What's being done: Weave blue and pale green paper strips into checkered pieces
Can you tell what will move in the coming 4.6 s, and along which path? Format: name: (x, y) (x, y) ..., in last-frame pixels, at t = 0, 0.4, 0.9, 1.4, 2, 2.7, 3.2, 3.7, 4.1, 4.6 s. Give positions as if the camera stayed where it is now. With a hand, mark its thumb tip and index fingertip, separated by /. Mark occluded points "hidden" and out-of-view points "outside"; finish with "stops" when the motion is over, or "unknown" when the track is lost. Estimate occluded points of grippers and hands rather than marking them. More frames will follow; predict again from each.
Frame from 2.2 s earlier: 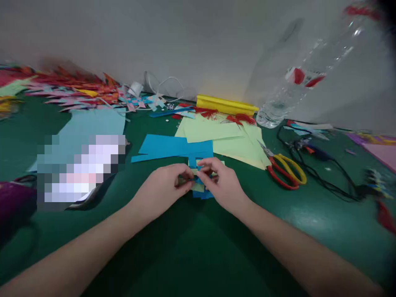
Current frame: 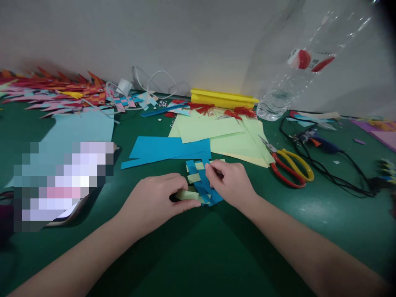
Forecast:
left hand: (198, 202)/(178, 199) (199, 205)/(186, 191) (196, 204)/(200, 194) (195, 203)/(198, 202) (195, 204)/(197, 204) (199, 213)/(208, 205) (197, 212)/(204, 206) (197, 210)/(203, 206) (198, 210)/(203, 205) (193, 203)/(202, 201)
right hand: (206, 167)/(218, 183) (207, 167)/(216, 182) (217, 178)/(213, 172) (214, 174)/(203, 170) (218, 168)/(210, 168) (218, 223)/(211, 191) (215, 212)/(211, 200) (215, 211)/(209, 200) (216, 205)/(209, 200) (216, 195)/(210, 195)

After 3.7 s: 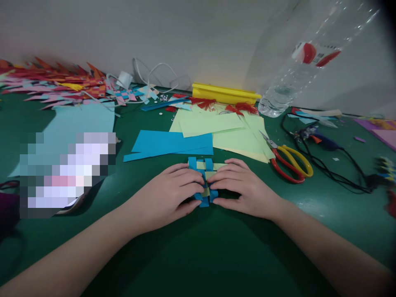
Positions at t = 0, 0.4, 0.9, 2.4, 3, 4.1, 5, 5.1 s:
woven blue and pale green paper strips: (204, 181) (204, 180) (205, 180) (207, 181) (208, 179) (209, 178) (214, 184) (215, 186)
left hand: (198, 202)/(204, 198) (199, 201)/(204, 197) (195, 195)/(203, 193) (192, 194)/(187, 188) (200, 204)/(195, 191) (190, 198)/(188, 190) (198, 204)/(202, 197) (199, 206)/(205, 196)
right hand: (215, 202)/(210, 192) (216, 196)/(210, 192) (217, 187)/(211, 188) (219, 189)/(213, 187) (220, 191)/(216, 191) (224, 176)/(217, 164) (224, 176)/(218, 168) (224, 176)/(218, 168)

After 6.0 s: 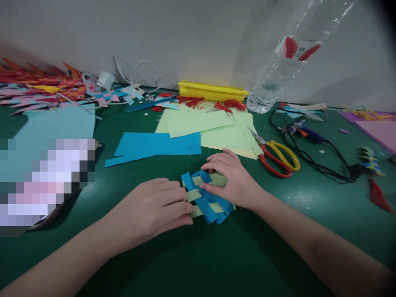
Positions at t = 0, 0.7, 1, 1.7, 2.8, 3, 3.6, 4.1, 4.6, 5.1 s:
woven blue and pale green paper strips: (206, 196) (202, 194) (202, 196) (201, 197) (202, 196) (202, 197) (202, 199) (202, 201) (196, 202) (191, 204)
left hand: (190, 216)/(195, 211) (184, 205)/(186, 189) (179, 218)/(178, 197) (184, 202)/(179, 204) (181, 205)/(181, 199) (181, 207)/(181, 200) (182, 206)/(181, 203) (185, 220)/(185, 203) (186, 228)/(190, 209) (186, 226)/(192, 212)
right hand: (202, 187)/(202, 172) (207, 175)/(205, 165) (208, 176)/(205, 167) (208, 176)/(203, 174) (211, 175)/(203, 176) (210, 175)/(203, 175) (208, 176)/(200, 178) (206, 177)/(200, 174) (198, 221)/(198, 209) (198, 237)/(199, 220)

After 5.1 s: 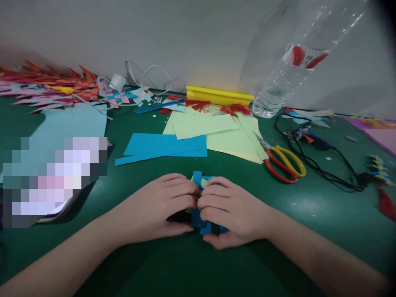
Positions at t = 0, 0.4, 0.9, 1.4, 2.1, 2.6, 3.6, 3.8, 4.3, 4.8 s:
woven blue and pale green paper strips: (199, 205) (199, 205) (203, 205) (207, 202) (198, 180) (196, 183) (201, 188) (199, 189) (197, 186) (199, 184)
left hand: (193, 226)/(199, 213) (194, 221)/(197, 213) (193, 218)/(202, 208) (192, 202)/(199, 203) (180, 180)/(180, 177) (179, 177)/(175, 181) (190, 192)/(191, 190) (187, 186)/(184, 192) (180, 181)/(191, 173) (181, 180)/(189, 177)
right hand: (206, 237)/(206, 221) (206, 220)/(206, 217) (208, 207)/(207, 207) (217, 204)/(205, 197) (229, 232)/(202, 178) (207, 205)/(204, 189) (209, 194)/(206, 195) (208, 194)/(204, 191) (209, 192)/(205, 188) (211, 194)/(206, 182)

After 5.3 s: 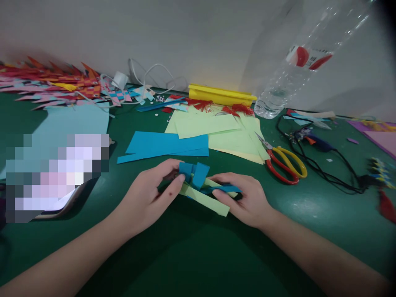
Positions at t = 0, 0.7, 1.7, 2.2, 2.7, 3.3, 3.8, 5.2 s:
woven blue and pale green paper strips: (203, 186) (203, 182) (206, 218) (206, 196) (205, 186) (205, 185) (205, 183) (204, 193)
left hand: (184, 178)/(189, 176) (187, 177)/(187, 161) (197, 208)/(210, 173) (189, 181)/(192, 170) (193, 188)/(190, 163) (191, 186)/(186, 186) (189, 179)/(182, 187) (181, 177)/(184, 175)
right hand: (214, 193)/(208, 183) (214, 210)/(207, 176) (211, 208)/(204, 187) (213, 184)/(212, 168) (217, 176)/(217, 162) (219, 176)/(221, 169) (221, 173)/(223, 169) (223, 175)/(221, 160)

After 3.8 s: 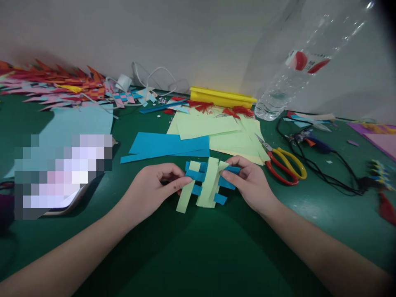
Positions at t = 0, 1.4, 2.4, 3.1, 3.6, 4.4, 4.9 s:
woven blue and pale green paper strips: (206, 182) (205, 192) (203, 194) (202, 194) (202, 198) stops
left hand: (191, 178)/(184, 187) (183, 176)/(185, 174) (194, 201)/(199, 183) (197, 204)/(201, 179) (192, 201)/(193, 191) (190, 191)/(190, 188) (195, 200)/(195, 180)
right hand: (222, 173)/(224, 169) (224, 175)/(221, 161) (211, 191)/(208, 176) (217, 183)/(210, 174) (220, 190)/(214, 180) (212, 207)/(210, 209) (213, 198)/(203, 195)

